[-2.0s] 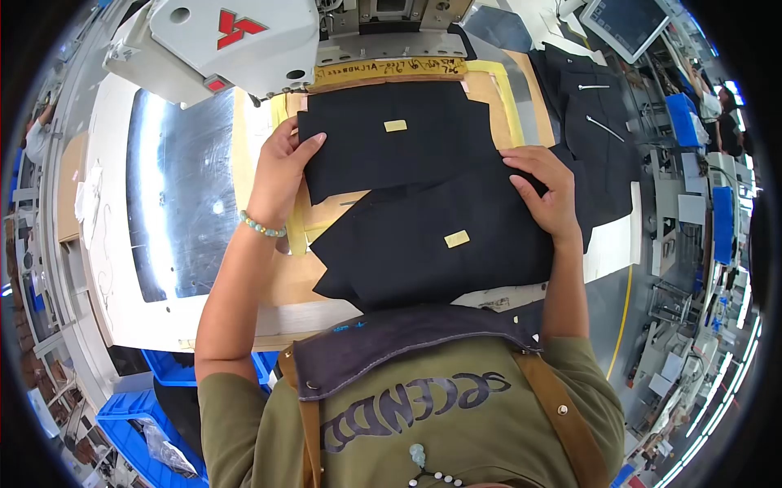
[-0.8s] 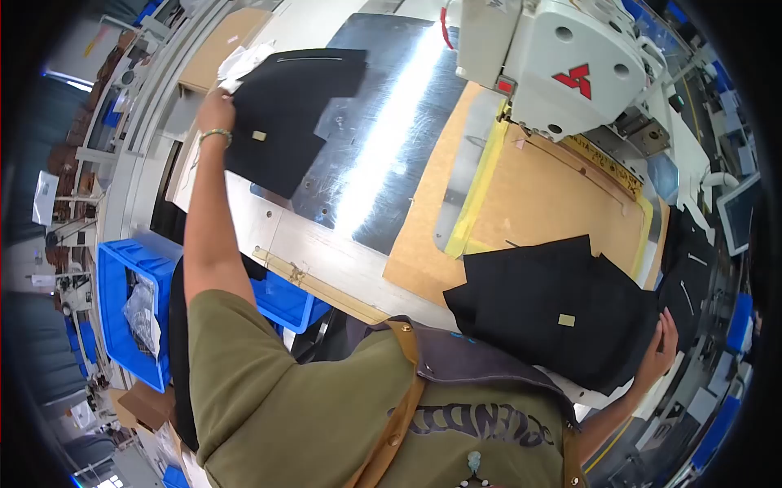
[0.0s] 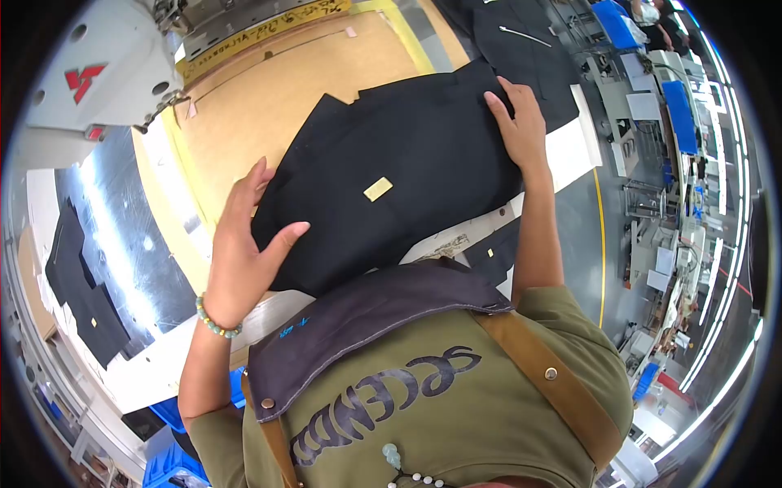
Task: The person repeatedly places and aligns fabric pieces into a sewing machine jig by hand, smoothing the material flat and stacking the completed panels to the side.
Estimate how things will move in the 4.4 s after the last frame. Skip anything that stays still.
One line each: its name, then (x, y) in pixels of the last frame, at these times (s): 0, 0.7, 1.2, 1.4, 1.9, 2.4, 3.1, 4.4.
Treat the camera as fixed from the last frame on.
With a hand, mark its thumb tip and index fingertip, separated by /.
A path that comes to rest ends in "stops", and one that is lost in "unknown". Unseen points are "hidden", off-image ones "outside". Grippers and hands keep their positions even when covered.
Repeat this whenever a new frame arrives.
black fabric piece with yellow sticker: (385, 181) (281, 237) (200, 275) (121, 335) (333, 218) (325, 233) (307, 227) (307, 227)
stack of black fabric pieces: (393, 190) (391, 175) (330, 214) (340, 186) stops
black fabric piece with zipper: (528, 55) (528, 55) (528, 55) (528, 55) (528, 55) (528, 55) (527, 65) (487, 13)
left hand: (302, 227)/(265, 157) (209, 264)/(191, 198) (118, 342)/(94, 313) unknown
right hand: (487, 97)/(501, 81) (398, 165)/(426, 123) (343, 184)/(330, 138) (345, 183)/(332, 136) (480, 111)/(418, 73) (427, 170)/(403, 157) (535, 50)/(530, 28) (549, 13)/(541, 3)

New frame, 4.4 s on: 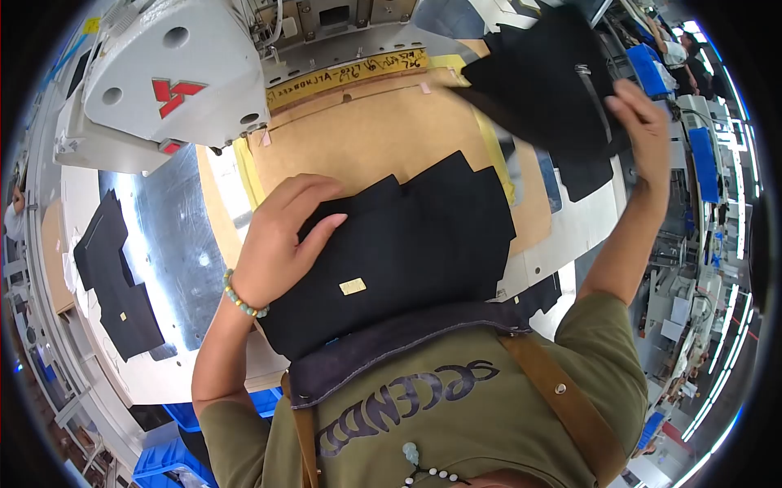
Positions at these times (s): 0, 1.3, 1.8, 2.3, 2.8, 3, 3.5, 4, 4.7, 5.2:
black fabric piece with zipper: (550, 91) (429, 102) (429, 102) (429, 102) (454, 88) (454, 84) (413, 95) (438, 86) (349, 112) (348, 112)
left hand: (334, 218)/(337, 190) (261, 440)/(234, 452) (271, 438)/(252, 455) (292, 248)/(291, 213) (391, 163)/(403, 139) (396, 148)/(410, 122) (336, 147)/(346, 119) (373, 149)/(383, 126) (288, 167)/(293, 143) (284, 166)/(288, 146)

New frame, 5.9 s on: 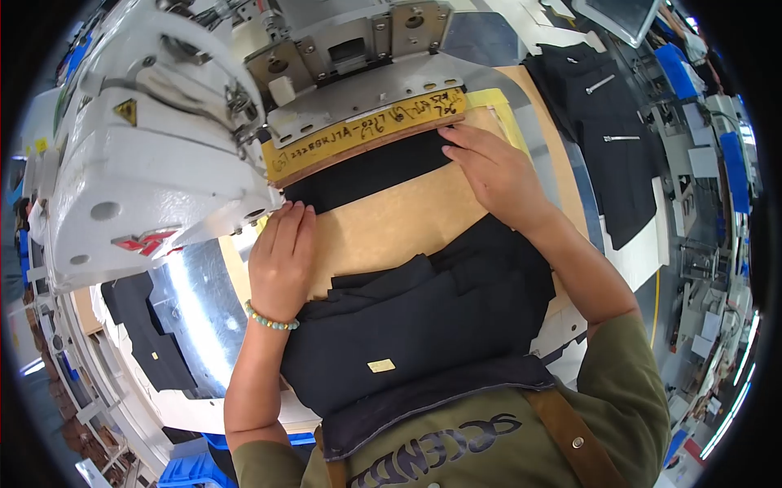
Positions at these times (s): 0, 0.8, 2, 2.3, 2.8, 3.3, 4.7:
left hand: (305, 233)/(307, 209) (304, 231)/(306, 216) (303, 230)/(304, 211) (302, 230)/(305, 210) (305, 232)/(308, 210) (305, 232)/(307, 214) (348, 332)/(340, 315)
right hand: (460, 161)/(450, 150) (462, 162)/(455, 155) (462, 165)/(460, 156) (462, 166)/(458, 156) (463, 167)/(461, 159) (461, 163)/(457, 154) (444, 315)/(433, 297)

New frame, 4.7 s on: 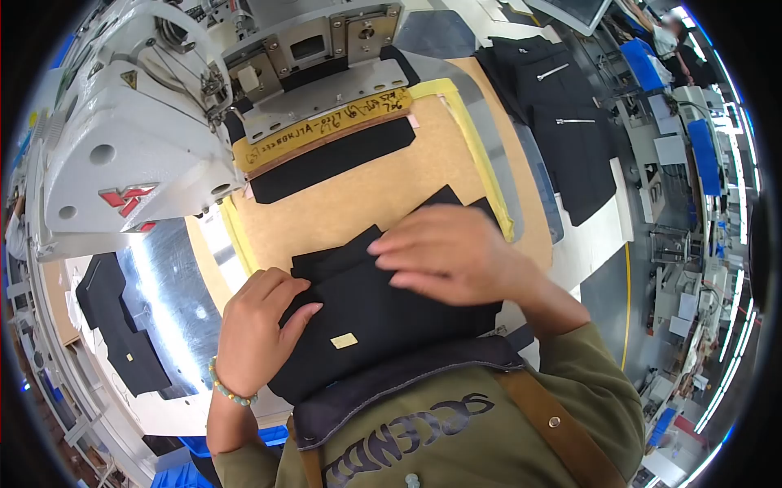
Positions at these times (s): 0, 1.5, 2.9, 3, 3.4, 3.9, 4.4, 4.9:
black fabric piece with yellow sticker: (367, 323) (365, 251) (351, 219) (346, 214) (341, 216) (338, 215) (339, 208) (343, 204)
left hand: (310, 307)/(301, 290) (283, 235)/(284, 194) (271, 235)/(278, 217) (261, 223)/(270, 204) (255, 212)/(259, 195) (257, 211)/(257, 193) (256, 214)/(258, 195) (312, 198)/(319, 167)
right hand: (398, 281)/(385, 261) (420, 172)/(401, 144) (341, 166)/(352, 162) (335, 154)/(349, 149) (333, 142)/(338, 136) (335, 147)/(342, 139) (332, 141)/(343, 133) (336, 140)/(346, 133)

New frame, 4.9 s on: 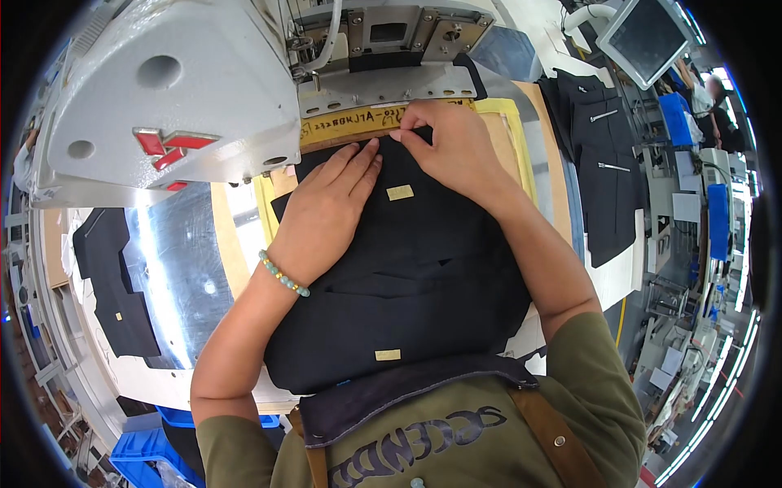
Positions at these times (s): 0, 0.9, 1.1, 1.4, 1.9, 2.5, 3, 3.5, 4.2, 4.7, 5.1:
black fabric piece with yellow sticker: (385, 201) (391, 203) (392, 204) (391, 203) (384, 206) (385, 206) (366, 209) (337, 222) (318, 224) stops
left hand: (362, 190)/(377, 159) (361, 189)/(378, 156) (365, 187)/(379, 154) (362, 197)/(372, 160) (325, 218)/(328, 180) (324, 213)/(326, 178) (312, 212)/(314, 179) (315, 217)/(320, 184) (306, 217)/(310, 182) stops
right hand: (400, 136)/(411, 131) (429, 165)/(419, 147) (415, 180)/(398, 158) (413, 177)/(394, 159) (414, 180)/(393, 161) (411, 183)/(393, 161) (397, 190)/(380, 167) (354, 199)/(342, 177) (335, 203)/(317, 172) (365, 194)/(351, 161) (402, 203)/(389, 168)

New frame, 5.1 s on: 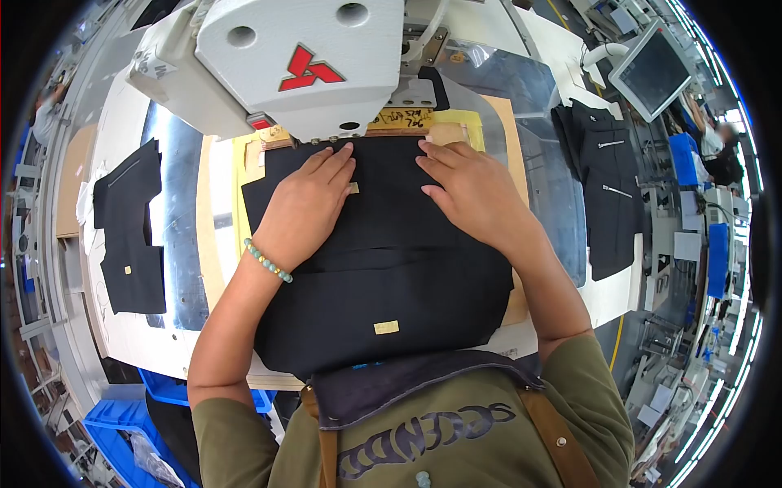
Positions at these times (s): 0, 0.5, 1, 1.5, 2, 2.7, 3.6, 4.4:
black fabric piece with yellow sticker: (354, 198) (357, 198) (343, 197) (305, 201) (299, 204) (308, 206) (444, 193) (484, 284)
left hand: (343, 190)/(351, 161) (343, 189)/(348, 162) (367, 197)/(372, 172) (356, 193)/(364, 165) (301, 204)/(310, 175) (203, 202)/(210, 187) (371, 192)/(370, 175) (399, 238)/(418, 215)
right hand: (429, 190)/(422, 160) (422, 195)/(413, 166) (414, 197)/(401, 164) (418, 201)/(406, 173) outside (412, 193)/(411, 155) (501, 146)/(515, 163) (563, 228)/(550, 208)

